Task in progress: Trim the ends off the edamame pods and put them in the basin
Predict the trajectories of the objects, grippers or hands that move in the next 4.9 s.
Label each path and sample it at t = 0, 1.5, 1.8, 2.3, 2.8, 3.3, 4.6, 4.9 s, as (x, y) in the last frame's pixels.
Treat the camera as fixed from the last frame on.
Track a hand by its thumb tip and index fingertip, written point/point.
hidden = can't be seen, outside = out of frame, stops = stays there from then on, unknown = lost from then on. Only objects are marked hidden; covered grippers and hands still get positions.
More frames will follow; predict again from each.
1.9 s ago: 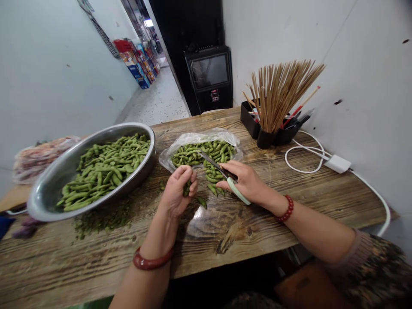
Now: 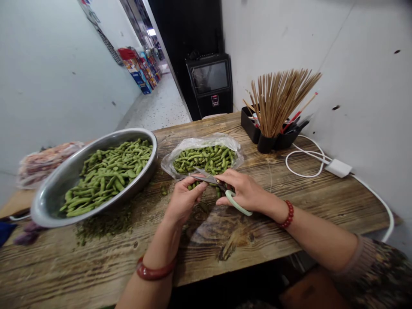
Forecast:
handful of green edamame pods: (194, 186) (192, 188) (192, 189) (192, 191) (192, 191) (184, 190) (192, 187) (192, 189)
left hand: (208, 183)/(207, 178) (200, 179)/(201, 175) (203, 180)/(202, 177) (203, 180)/(202, 178) (204, 181)/(203, 179) (189, 174)/(190, 182) (204, 185)/(205, 180) (202, 182)/(201, 180)
right hand: (218, 205)/(212, 179) (219, 200)/(214, 178) (219, 202)/(213, 179) (217, 204)/(212, 180) (217, 203)/(213, 181) (219, 194)/(218, 177) (219, 193)/(216, 177) (219, 197)/(215, 180)

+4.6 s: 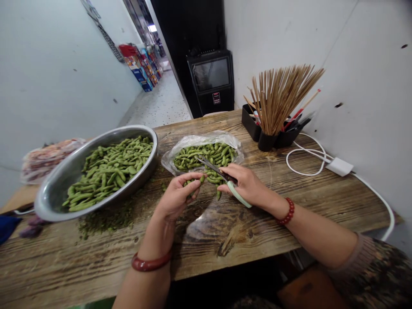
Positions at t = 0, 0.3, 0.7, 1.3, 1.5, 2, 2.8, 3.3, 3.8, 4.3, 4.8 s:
scissors with pale green handles: (227, 179) (226, 181) (225, 183) (225, 186) (225, 187) (225, 188) (227, 180) (224, 185) (224, 185) (224, 186) (226, 178)
handful of green edamame pods: (192, 184) (192, 186) (189, 183) (195, 189) (195, 191) (196, 192) (193, 186) (191, 188) (191, 186) (190, 184) (194, 182)
left hand: (203, 182)/(204, 177) (202, 179)/(200, 177) (200, 177)/(194, 175) (201, 176)/(203, 184) (203, 180)/(200, 191) (205, 182)/(200, 191) (204, 181)/(200, 179) (201, 178)/(199, 177) (203, 180)/(201, 179) (204, 181)/(201, 181) (207, 183)/(205, 179)
right hand: (218, 190)/(216, 174) (218, 194)/(215, 177) (218, 199)/(214, 179) (218, 199)/(214, 182) (219, 200)/(213, 183) (218, 201)/(213, 185) (217, 196)/(216, 178) (219, 199)/(212, 176) (219, 200)/(211, 177) (219, 199)/(212, 179) (219, 190)/(217, 174)

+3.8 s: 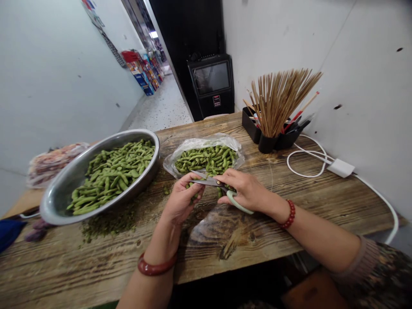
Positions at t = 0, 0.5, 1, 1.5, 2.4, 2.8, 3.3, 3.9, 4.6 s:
scissors with pale green handles: (225, 187) (225, 188) (228, 180) (228, 180) (228, 179) (238, 165) (235, 169) (233, 172) (228, 180)
handful of green edamame pods: (192, 189) (192, 186) (196, 185) (197, 186) (125, 158) hidden hidden hidden hidden
handful of green edamame pods: hidden hidden hidden hidden hidden hidden (210, 191) (206, 176) (204, 178)
left hand: (205, 183)/(202, 182) (205, 183)/(203, 183) (208, 185)/(207, 181) (207, 186)/(208, 186) (144, 154)/(140, 153) (195, 172)/(196, 169) (215, 195)/(214, 196) (212, 178)/(214, 174) (210, 179)/(212, 175)
right hand: (220, 203)/(213, 179) (221, 201)/(213, 182) (220, 192)/(218, 176) (220, 192)/(218, 176) (221, 191)/(219, 175) (225, 174)/(226, 160) (224, 176)/(225, 163) (223, 180)/(222, 165) (220, 191)/(217, 178)

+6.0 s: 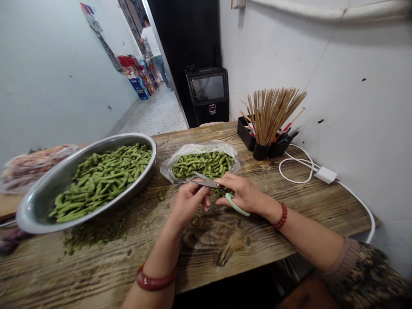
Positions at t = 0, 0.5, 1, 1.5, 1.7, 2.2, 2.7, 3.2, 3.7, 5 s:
scissors with pale green handles: (223, 189) (228, 182) (224, 187) (223, 189) (223, 189) (229, 181) (228, 181) (226, 185) stops
handful of green edamame pods: (202, 189) (195, 179) (194, 181) (198, 184) (198, 183) (196, 182) (202, 189) (200, 184) (197, 184) (192, 180)
left hand: (212, 187)/(212, 192) (203, 182)/(203, 179) (199, 180)/(196, 178) (205, 182)/(204, 182) (205, 182)/(203, 182) (199, 179)/(199, 181) (206, 192)/(207, 191) (207, 184)/(208, 181) (206, 184)/(200, 183) (197, 179)/(194, 178)
right hand: (219, 204)/(213, 184) (219, 195)/(218, 177) (218, 207)/(213, 180) (217, 207)/(212, 183) (218, 204)/(212, 184) (220, 191)/(219, 176) (219, 193)/(218, 178) (219, 198)/(215, 180) stops

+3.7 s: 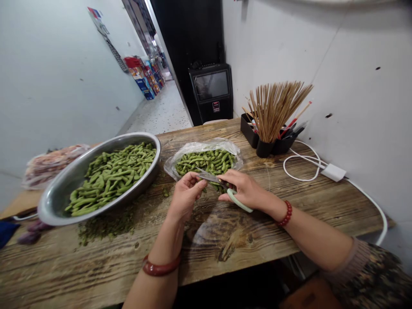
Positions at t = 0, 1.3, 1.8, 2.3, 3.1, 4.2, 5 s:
scissors with pale green handles: (226, 185) (226, 184) (225, 186) (225, 186) (230, 177) stops
handful of green edamame pods: (199, 181) (194, 178) (195, 181) (197, 180) (207, 185) (200, 177) (194, 189)
left hand: (208, 182)/(201, 181) (199, 177)/(196, 175) (201, 178)/(198, 177) (201, 178)/(198, 179) (213, 188)/(217, 182) (207, 179)/(207, 176) (205, 194)/(206, 191)
right hand: (221, 200)/(216, 180) (220, 198)/(217, 179) (219, 203)/(214, 179) (219, 199)/(216, 182) (221, 187)/(221, 170) stops

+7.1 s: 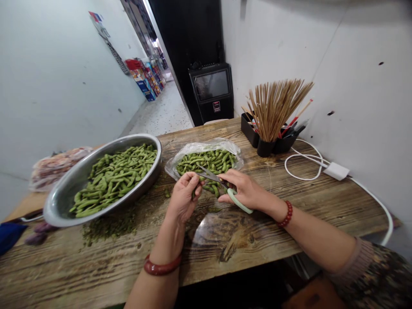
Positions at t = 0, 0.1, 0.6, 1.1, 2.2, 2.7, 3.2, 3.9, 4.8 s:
handful of green edamame pods: (196, 185) (196, 184) (196, 186) (197, 187) (205, 187) (195, 183) stops
left hand: (201, 176)/(198, 179) (202, 176)/(198, 179) (203, 178)/(200, 178) (204, 178)/(201, 180) (211, 191)/(214, 187) (207, 181)/(204, 179) (209, 182)/(208, 178) (209, 182)/(207, 181) (206, 181)/(201, 180)
right hand: (220, 202)/(216, 180) (220, 202)/(216, 181) (219, 204)/(215, 181) (219, 202)/(216, 186) (220, 193)/(219, 176) (221, 193)/(219, 176) (220, 203)/(214, 179) (220, 199)/(217, 183) (218, 203)/(215, 180)

